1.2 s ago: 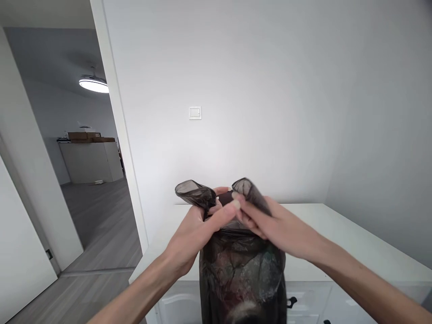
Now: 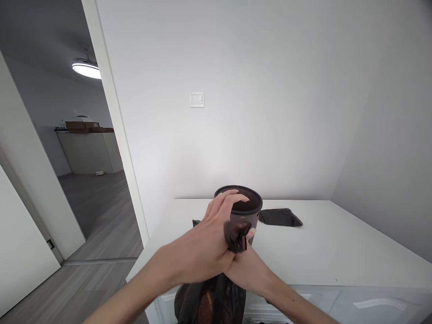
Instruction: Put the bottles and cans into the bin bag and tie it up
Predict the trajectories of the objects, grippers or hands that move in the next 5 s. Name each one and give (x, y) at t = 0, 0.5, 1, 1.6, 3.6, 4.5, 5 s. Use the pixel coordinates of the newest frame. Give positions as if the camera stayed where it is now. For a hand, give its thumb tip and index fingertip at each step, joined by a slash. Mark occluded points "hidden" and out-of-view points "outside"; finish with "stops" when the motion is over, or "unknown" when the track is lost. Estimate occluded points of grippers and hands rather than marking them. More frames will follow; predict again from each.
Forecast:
filled black bin bag: (211, 297) (234, 275) (227, 290) (268, 295) hidden (328, 233) (330, 241)
left hand: (248, 236)/(249, 247) (235, 265)/(216, 226) (229, 255)/(217, 272) (257, 245)/(261, 277) (198, 229)/(202, 234) (204, 239)/(204, 246) (205, 240)/(205, 248)

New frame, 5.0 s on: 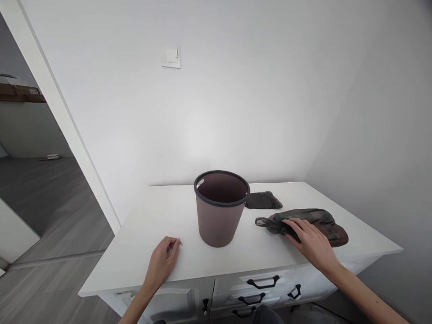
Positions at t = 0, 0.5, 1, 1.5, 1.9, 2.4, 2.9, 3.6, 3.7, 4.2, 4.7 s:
empty black bin liner: (263, 200) (263, 200) (263, 200) (263, 200) (260, 205) (253, 271) outside outside hidden hidden hidden
left hand: (181, 240)/(180, 248) (181, 241)/(180, 247) (181, 239)/(181, 247) (181, 239)/(180, 248) (181, 241)/(180, 249) (193, 279)/(194, 280) outside outside/(180, 314) outside outside unknown
right hand: (291, 230)/(284, 221) (302, 252)/(304, 232) (258, 247)/(254, 229) (242, 212)/(244, 206) (241, 222)/(243, 218) (254, 299)/(244, 285) outside/(286, 300) outside outside/(290, 322) outside/(282, 293) (289, 304)/(255, 250)

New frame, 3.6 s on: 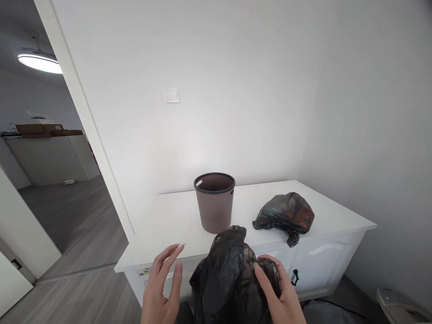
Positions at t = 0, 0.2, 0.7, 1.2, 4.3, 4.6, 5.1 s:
empty black bin liner: (229, 277) (239, 277) (236, 275) (205, 237) (187, 176) (193, 174) (193, 177)
left hand: (185, 266)/(187, 247) (208, 281)/(200, 250) (210, 278)/(215, 268) unknown
right hand: (259, 261)/(257, 259) (255, 260)/(255, 253) (250, 238)/(243, 228) (234, 215)/(228, 208) (209, 170)/(206, 165) (209, 186)/(206, 178) (196, 177)/(194, 184)

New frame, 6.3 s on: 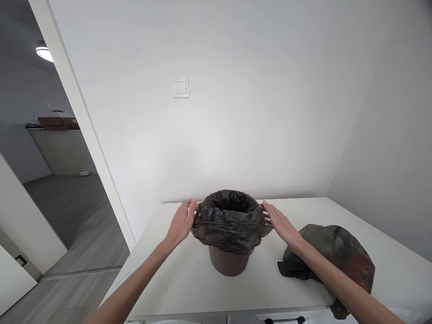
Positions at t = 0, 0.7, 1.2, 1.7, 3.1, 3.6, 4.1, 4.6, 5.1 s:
mauve waste bin: (230, 243) (230, 243) (227, 238) (254, 212) (282, 205) stops
empty black bin liner: (231, 221) (232, 231) (225, 235) (253, 212) (281, 202) stops
left hand: (197, 200)/(202, 203) (208, 280)/(215, 281) (182, 257)/(186, 261) (182, 258)/(185, 263) (191, 273)/(181, 253) (191, 272)/(180, 254) (191, 272)/(182, 255) (192, 271)/(184, 254) (192, 272)/(186, 254)
right hand: (260, 199)/(250, 209) (268, 283)/(253, 274) (236, 246)/(230, 232) (252, 209)/(257, 204) (251, 271)/(254, 252) stops

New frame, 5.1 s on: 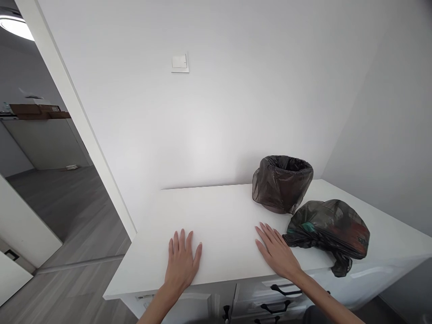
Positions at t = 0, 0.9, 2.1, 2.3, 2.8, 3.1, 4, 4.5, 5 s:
filled black bin bag: (331, 230) (331, 230) (316, 236) (279, 239) (269, 256) (267, 255) (256, 227) (249, 233) (244, 236)
left hand: (199, 249)/(191, 234) (199, 245)/(190, 230) (211, 256)/(212, 249) (250, 267)/(255, 255) (264, 246)/(261, 254) (271, 247)/(268, 254) (231, 217)/(223, 221) (234, 246)/(229, 232) (247, 287)/(248, 291)
right hand: (257, 244)/(256, 228) (259, 238)/(257, 225) (316, 241)/(311, 239) (301, 242)/(297, 241) (289, 260)/(282, 247) (278, 268)/(276, 262) (297, 259)/(286, 260) (287, 253)/(278, 278) (314, 251)/(309, 257)

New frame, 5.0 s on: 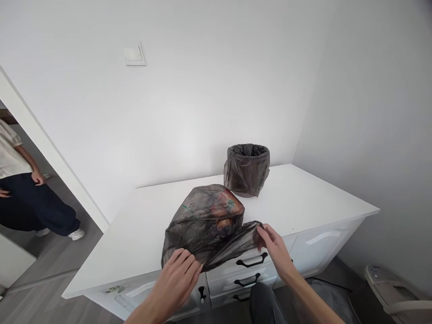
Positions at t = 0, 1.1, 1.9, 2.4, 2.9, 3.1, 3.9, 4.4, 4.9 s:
filled black bin bag: (206, 225) (199, 227) (198, 233) (198, 233) (198, 233) (198, 233) (197, 234) (197, 233) (172, 253)
clear bottle with teal cap: hidden hidden (162, 234) (150, 222) (137, 208) (130, 201) stops
clear bottle with teal cap: hidden hidden hidden hidden hidden hidden hidden (173, 223) (121, 244)
left hand: (199, 270)/(201, 273) (172, 263)/(173, 251) (156, 253)/(153, 247) unknown
right hand: (257, 228)/(257, 235) (241, 220)/(242, 225) (240, 219)/(243, 226) (240, 221)/(242, 228) (239, 221)/(242, 229) (238, 221)/(242, 229) (239, 223)/(241, 231) stops

